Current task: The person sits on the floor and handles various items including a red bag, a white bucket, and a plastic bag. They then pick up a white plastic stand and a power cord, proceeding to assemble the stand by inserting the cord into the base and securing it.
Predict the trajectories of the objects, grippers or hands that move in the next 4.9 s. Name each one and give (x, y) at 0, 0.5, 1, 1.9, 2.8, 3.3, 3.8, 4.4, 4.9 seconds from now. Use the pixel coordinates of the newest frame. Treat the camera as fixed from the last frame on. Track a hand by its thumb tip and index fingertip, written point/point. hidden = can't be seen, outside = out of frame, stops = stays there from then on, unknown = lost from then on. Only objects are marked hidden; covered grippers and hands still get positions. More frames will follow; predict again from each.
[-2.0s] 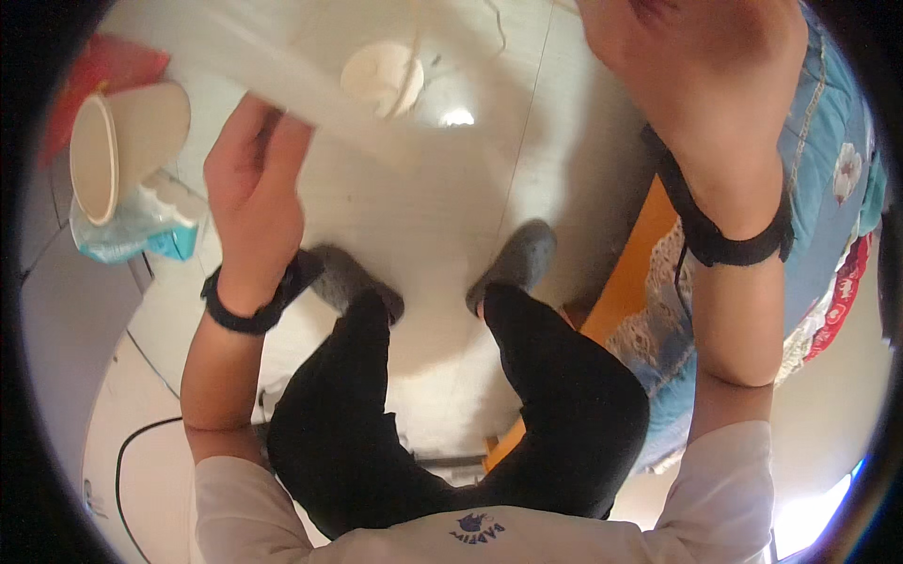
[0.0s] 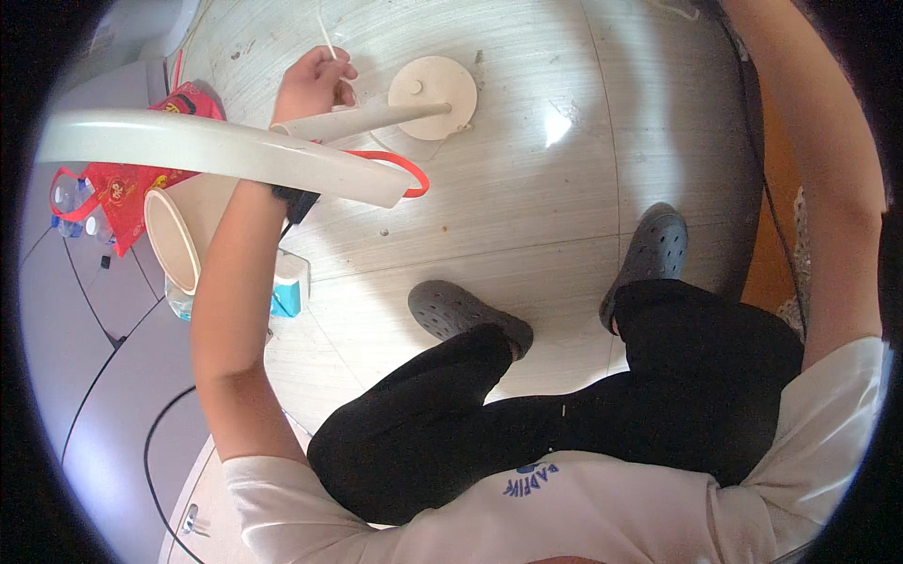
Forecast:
white power cord with plug adapter: (333, 49) (624, 54) (594, 131) (557, 173) (544, 180) stops
left hand: (348, 64)/(351, 63) (417, 26)/(418, 25) (483, 92)/(495, 93) (416, 66)/(412, 51) (447, 127)/(424, 104) (451, 126)/(438, 102) (473, 142)/(466, 130) (471, 136)/(472, 130) (446, 125)/(451, 131)
right hand: outside outside/(677, 6) (629, 210)/(642, 205) (508, 85)/(518, 93) (522, 80)/(485, 57) (557, 128)/(549, 118) (539, 127)/(529, 114) (531, 116)/(512, 96) (552, 124)/(526, 89)

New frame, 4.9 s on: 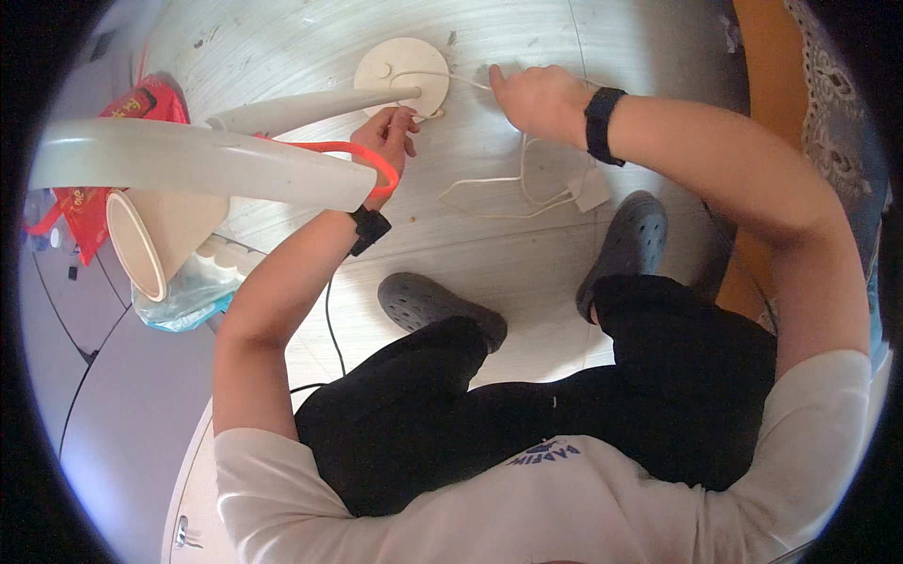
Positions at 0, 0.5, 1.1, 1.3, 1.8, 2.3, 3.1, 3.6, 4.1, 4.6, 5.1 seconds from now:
white power cord with plug adapter: (522, 166) (499, 180) (463, 202) (367, 226) (383, 206) (371, 260) (328, 193) (287, 122) (332, 95) outside (449, 117)
left hand: (409, 110)/(415, 117) (434, 167)/(434, 144) (356, 94)/(372, 98) (373, 87)/(389, 93) (292, 131)/(326, 132) (311, 134)/(326, 168) unknown
right hand: (525, 107)/(497, 70) (467, 193)/(451, 177) (532, 227)/(541, 213) (421, 265)/(424, 256) (302, 135)/(286, 128) (399, 169)/(364, 139) (481, 227)/(460, 190) (442, 127)/(436, 124) (338, 47)/(306, 40) outside (514, 192)/(497, 174)

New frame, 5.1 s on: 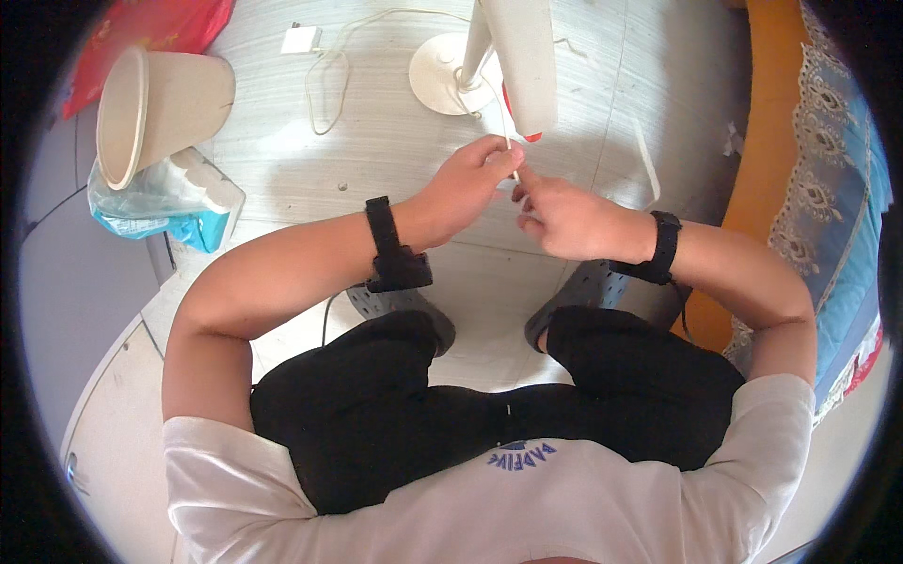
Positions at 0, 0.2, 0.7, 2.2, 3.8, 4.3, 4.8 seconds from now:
white power cord with plug adapter: (501, 120) (483, 111) (526, 144) (576, 121) outside outside outside
left hand: (512, 151)/(517, 149) (492, 121)/(501, 131) (465, 177)/(457, 183) (307, 35)/(326, 28) (352, 54)/(398, 62) (349, 63)/(382, 56) (384, 45)/(399, 72)
right hand: (529, 205)/(518, 185) (535, 188)/(518, 173) (473, 24)/outside unknown

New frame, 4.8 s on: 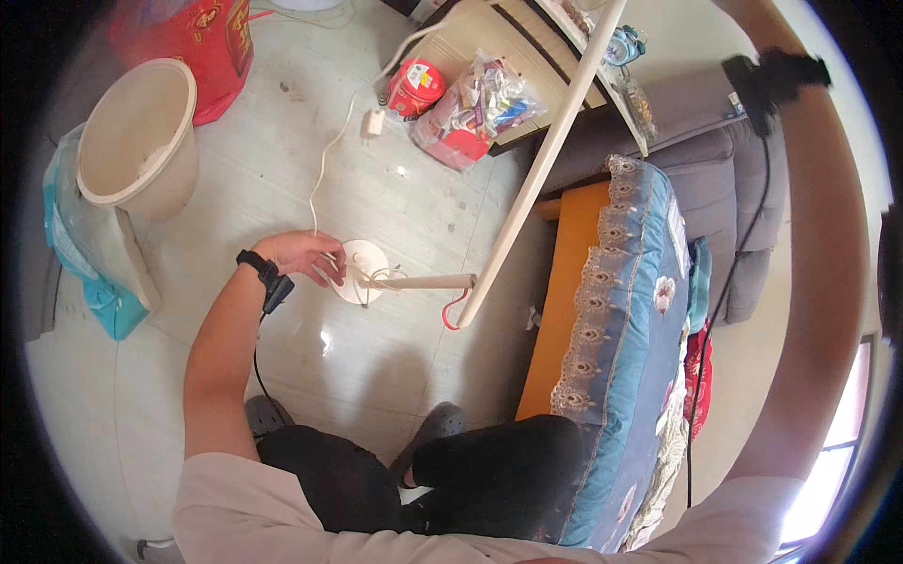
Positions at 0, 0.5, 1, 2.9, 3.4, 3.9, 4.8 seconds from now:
white power cord with plug adapter: (346, 127) (386, 168) (556, 160) (477, 180) (501, 237) (522, 209) (460, 197)
left hand: (340, 244)/(338, 265) (370, 242)/(375, 248) (416, 263)/(414, 255) (385, 272)/(403, 289) (348, 227)/(397, 265) (381, 275)/(400, 282) (388, 280)/(382, 237)
right hand: outside (673, 30)/(681, 18) (770, 154)/(769, 136) unknown

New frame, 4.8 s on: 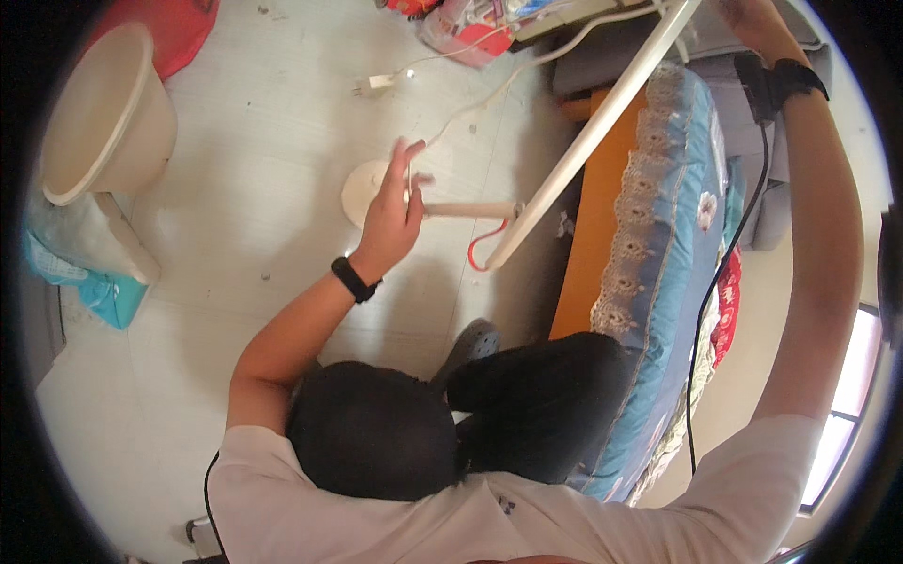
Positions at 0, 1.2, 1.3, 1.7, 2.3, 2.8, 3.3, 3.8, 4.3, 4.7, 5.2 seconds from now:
white power cord with plug adapter: (501, 87) (539, 2) outside (512, 39) (474, 104) (453, 148) (435, 266) (444, 293) (439, 319) (451, 260) (433, 194)
left hand: (418, 190)/(407, 141) (390, 180)/(408, 124) (393, 183)/(404, 121) (403, 192)/(410, 130) (392, 218)/(392, 188) (346, 187)/(354, 165) (394, 154)/(408, 146) (354, 156)/(337, 136) (389, 166)/(384, 162) (444, 155)/(433, 178) (429, 139)/(423, 187)

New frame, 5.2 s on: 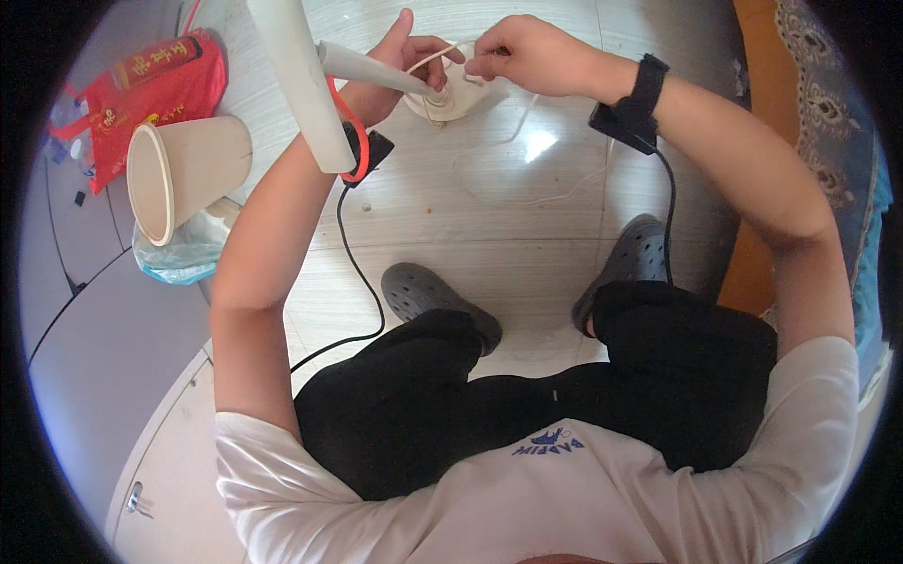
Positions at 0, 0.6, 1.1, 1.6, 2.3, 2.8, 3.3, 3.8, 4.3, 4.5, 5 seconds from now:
white power cord with plug adapter: (473, 68) (523, 97) (455, 137) (419, 188) (384, 194) (426, 83) (374, 27) (450, 54) (469, 36) (468, 42) (495, 96)
left hand: (414, 15)/(464, 64) (414, 51)/(438, 56) (422, 161)/(437, 196) (361, 152)/(379, 147) (324, 128)/(338, 132) outside outside outside (377, 108)/(376, 79) (414, 96)/(407, 68) (426, 102)/(428, 82)
right hand: (468, 66)/(484, 73) (539, 137)/(565, 138) (450, 177)/(467, 181) (438, 187)/(437, 201) (392, 169)/(388, 187) (414, 24)/(394, 20) outside outside (537, 43)/(508, 27) (525, 44)/(495, 29) (537, 122)/(513, 108)

